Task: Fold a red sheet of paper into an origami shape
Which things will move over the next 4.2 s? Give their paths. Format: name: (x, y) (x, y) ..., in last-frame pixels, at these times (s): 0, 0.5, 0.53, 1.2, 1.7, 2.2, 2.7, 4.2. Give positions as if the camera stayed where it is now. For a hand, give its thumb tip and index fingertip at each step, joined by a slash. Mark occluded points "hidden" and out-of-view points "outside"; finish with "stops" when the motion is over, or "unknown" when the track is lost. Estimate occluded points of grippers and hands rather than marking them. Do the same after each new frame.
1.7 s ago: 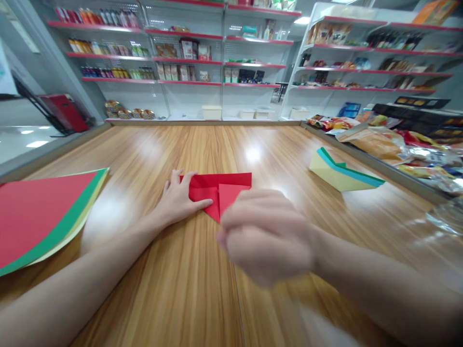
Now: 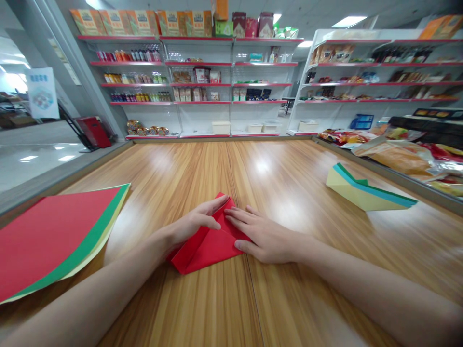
folded red origami paper: (213, 239) (214, 240) (214, 240) (210, 236) (215, 233) (226, 211) (227, 210) (230, 208)
left hand: (217, 228)/(231, 199) (227, 226)/(232, 198) (227, 226)/(232, 198) (219, 202)/(232, 196) (211, 196)/(226, 189) (221, 219)/(224, 202) (218, 230)/(230, 211) (207, 230)/(228, 212)
right hand: (235, 246)/(225, 219) (231, 252)/(228, 208) (231, 252)/(228, 208) (229, 257)/(216, 236) (227, 249)/(217, 229) (234, 227)/(229, 210) (234, 226)/(228, 212) (226, 231)/(216, 221)

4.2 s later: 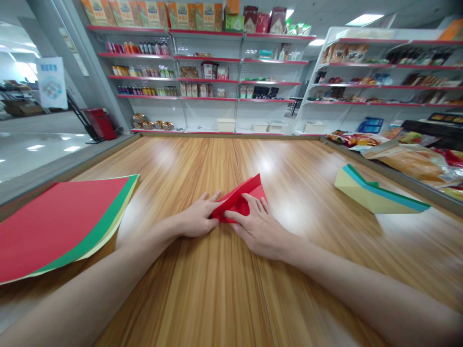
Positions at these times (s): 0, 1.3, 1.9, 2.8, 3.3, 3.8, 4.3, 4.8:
folded red origami paper: (239, 202) (239, 201) (245, 200) (240, 201) (241, 200) (241, 200) (231, 207) (228, 214)
left hand: (215, 223)/(236, 206) (217, 223)/(237, 200) (211, 228)/(237, 201) (228, 220)/(242, 204) (220, 207)/(224, 201) (221, 210)/(230, 198) (221, 189)/(240, 200) (219, 190)/(238, 202)
right hand: (235, 224)/(225, 214) (241, 216)/(232, 212) (240, 227)/(221, 219) (244, 220)/(241, 215) (243, 219)/(239, 208) (243, 221)/(236, 210) (245, 233)/(230, 220) (248, 228)/(235, 226)

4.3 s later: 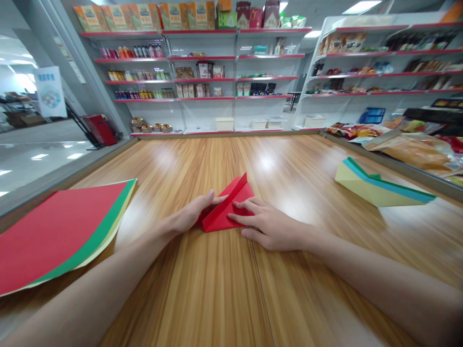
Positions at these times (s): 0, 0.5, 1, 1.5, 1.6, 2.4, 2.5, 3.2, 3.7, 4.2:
folded red origami paper: (228, 207) (225, 215) (233, 197) (228, 198) (227, 198) (237, 222) (237, 225) (234, 224) (237, 228) (237, 228)
left hand: (216, 190)/(237, 201) (215, 191)/(235, 202) (239, 214)/(238, 201) (259, 241)/(247, 202) (259, 244)/(250, 204) (229, 218)/(233, 214) (231, 220)/(232, 215) (217, 207)/(204, 215) (229, 213)/(224, 222) (227, 209)/(216, 220)
right hand: (243, 234)/(227, 221) (246, 228)/(233, 226) (242, 228)/(236, 235) (242, 216)/(230, 201) (238, 221)/(229, 202) (244, 220)/(241, 212) (245, 223)/(244, 216) (248, 217)/(248, 216) (244, 214)/(250, 223) (243, 213)/(249, 221)

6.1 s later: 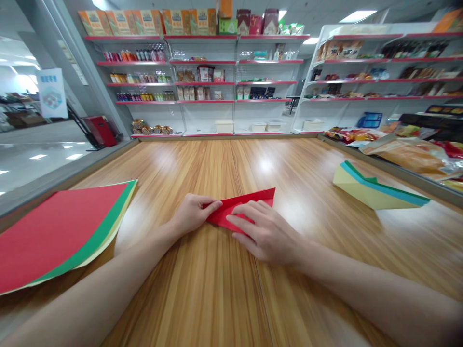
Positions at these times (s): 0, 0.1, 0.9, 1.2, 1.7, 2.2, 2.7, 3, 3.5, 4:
folded red origami paper: (233, 210) (234, 207) (235, 206) (235, 206) (237, 206) (237, 207) (239, 207) (236, 209) (226, 223) (227, 224)
left hand: (221, 204)/(219, 212) (220, 203)/(219, 213) (214, 218)/(209, 219) (214, 217)/(208, 224) (221, 217)/(214, 229) (220, 221)/(217, 232) (223, 225)/(223, 232) (222, 227)/(231, 220) (227, 217)/(219, 228) (230, 220)/(225, 231)
right hand: (238, 233)/(228, 221) (233, 242)/(225, 227) (232, 242)/(227, 223) (232, 241)/(226, 222) (230, 239)/(218, 227) (234, 243)/(224, 236) (236, 245)/(227, 238) (247, 218)/(241, 209) (238, 234)/(229, 226) (239, 235)/(230, 228)

